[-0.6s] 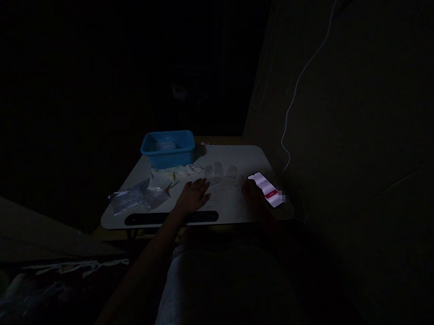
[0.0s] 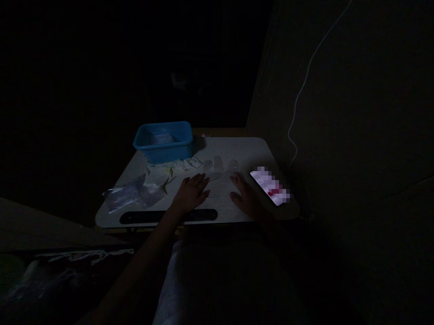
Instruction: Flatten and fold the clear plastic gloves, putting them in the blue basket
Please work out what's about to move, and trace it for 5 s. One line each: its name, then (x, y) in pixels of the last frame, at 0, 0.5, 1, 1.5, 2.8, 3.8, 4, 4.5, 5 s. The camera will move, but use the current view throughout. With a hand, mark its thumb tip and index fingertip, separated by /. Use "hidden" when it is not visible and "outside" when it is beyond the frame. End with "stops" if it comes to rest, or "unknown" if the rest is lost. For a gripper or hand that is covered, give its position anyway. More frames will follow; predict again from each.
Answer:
left hand: (208, 191)/(209, 179) (209, 192)/(210, 180) (210, 194)/(213, 181) (213, 201)/(218, 186) (215, 202)/(218, 187) (214, 203)/(218, 188) (214, 203)/(218, 188) (214, 201)/(219, 185) (211, 212)/(217, 190)
right hand: (231, 194)/(232, 173) (223, 195)/(221, 180) (220, 197)/(218, 185) (219, 198)/(218, 186) (222, 186)/(220, 174) (219, 189)/(217, 179) (219, 188)/(217, 179) (231, 180)/(223, 176) (228, 208)/(224, 190)

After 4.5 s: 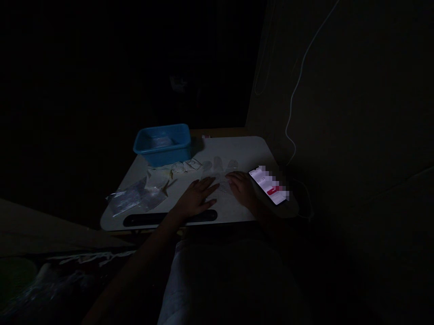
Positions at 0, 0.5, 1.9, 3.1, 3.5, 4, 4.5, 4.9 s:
clear plastic glove: (219, 180) (219, 180) (222, 191) (219, 184) stops
left hand: (214, 202)/(219, 186) (211, 212)/(216, 191) (208, 212)/(213, 196) (200, 190)/(200, 184) (200, 191)/(197, 183) (212, 199)/(216, 188) (203, 192)/(206, 180) (204, 195)/(208, 182)
right hand: (230, 180)/(222, 176) (228, 208)/(224, 190) (241, 203)/(234, 202) (230, 177)/(233, 183) (228, 179)/(228, 184) (229, 183)/(225, 175) (232, 183)/(226, 174) (233, 182)/(228, 173)

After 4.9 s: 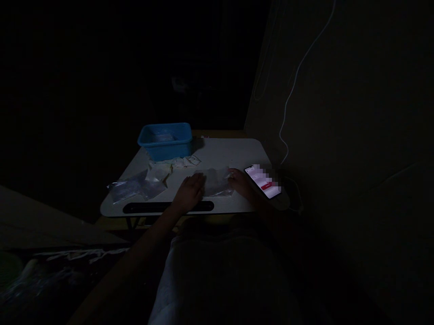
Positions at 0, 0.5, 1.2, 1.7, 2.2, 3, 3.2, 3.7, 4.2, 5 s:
left hand: (202, 189)/(206, 178) (204, 190)/(202, 178) (205, 189)/(202, 177) (205, 190)/(202, 177) (196, 188)/(196, 176) (211, 206)/(213, 190) (213, 208)/(212, 193) (193, 207)/(192, 191) (212, 189)/(215, 179) (214, 189)/(211, 176)
right hand: (230, 179)/(226, 170) (232, 181)/(233, 171) (234, 192)/(233, 181) (228, 186)/(226, 175) (214, 197)/(220, 181) (213, 199)/(220, 181) (213, 199)/(219, 181) (213, 199)/(220, 181) (213, 199)/(220, 181) (211, 185)/(212, 175)

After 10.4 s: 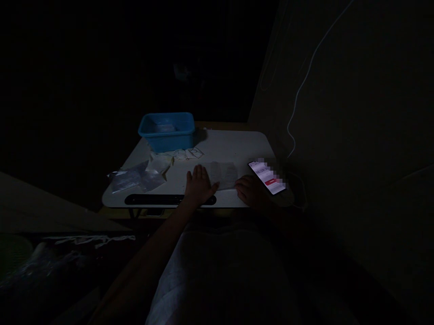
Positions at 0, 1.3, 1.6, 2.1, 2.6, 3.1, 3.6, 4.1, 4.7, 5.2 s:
clear plastic glove: (218, 175) (219, 175) (218, 175) (219, 175) (218, 175) (220, 177) (221, 177) (227, 170) (217, 169) (217, 170)
left hand: (217, 182)/(204, 168) (217, 182)/(204, 167) (217, 181)/(203, 168) (216, 179)/(204, 168) (215, 180)/(204, 168) (213, 180)/(203, 168) (220, 186)/(223, 176) (219, 165)/(214, 171) (208, 166)/(209, 169) (206, 169)/(207, 170)
right hand: (238, 190)/(234, 190) (234, 188)/(231, 189) (229, 190)/(227, 190) (233, 189)/(231, 191) (233, 188)/(232, 191) (235, 188)/(232, 191) (230, 182)/(228, 183) (241, 157)/(228, 165) (227, 167)/(227, 168) (230, 166)/(229, 172)

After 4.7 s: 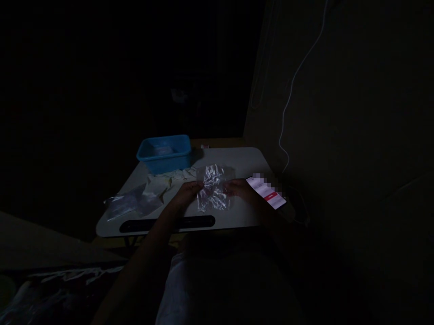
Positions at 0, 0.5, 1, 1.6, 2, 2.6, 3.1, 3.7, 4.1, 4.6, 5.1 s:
clear plastic glove: (214, 188) (215, 188) (214, 188) (217, 196) (217, 190) stops
left hand: (205, 185)/(206, 188) (204, 189)/(205, 189) (202, 188)/(204, 190) (202, 191)/(204, 191) (201, 191)/(204, 183) (197, 188)/(199, 180) (205, 193)/(202, 183) stops
right hand: (225, 185)/(225, 186) (228, 184)/(227, 190) (230, 184)/(226, 184) (232, 185)/(228, 184) (232, 182)/(234, 170) (234, 180)/(234, 171) (236, 179)/(232, 172) (202, 197)/(200, 184) (203, 196)/(203, 186) (213, 192)/(216, 181) (220, 189)/(223, 179)

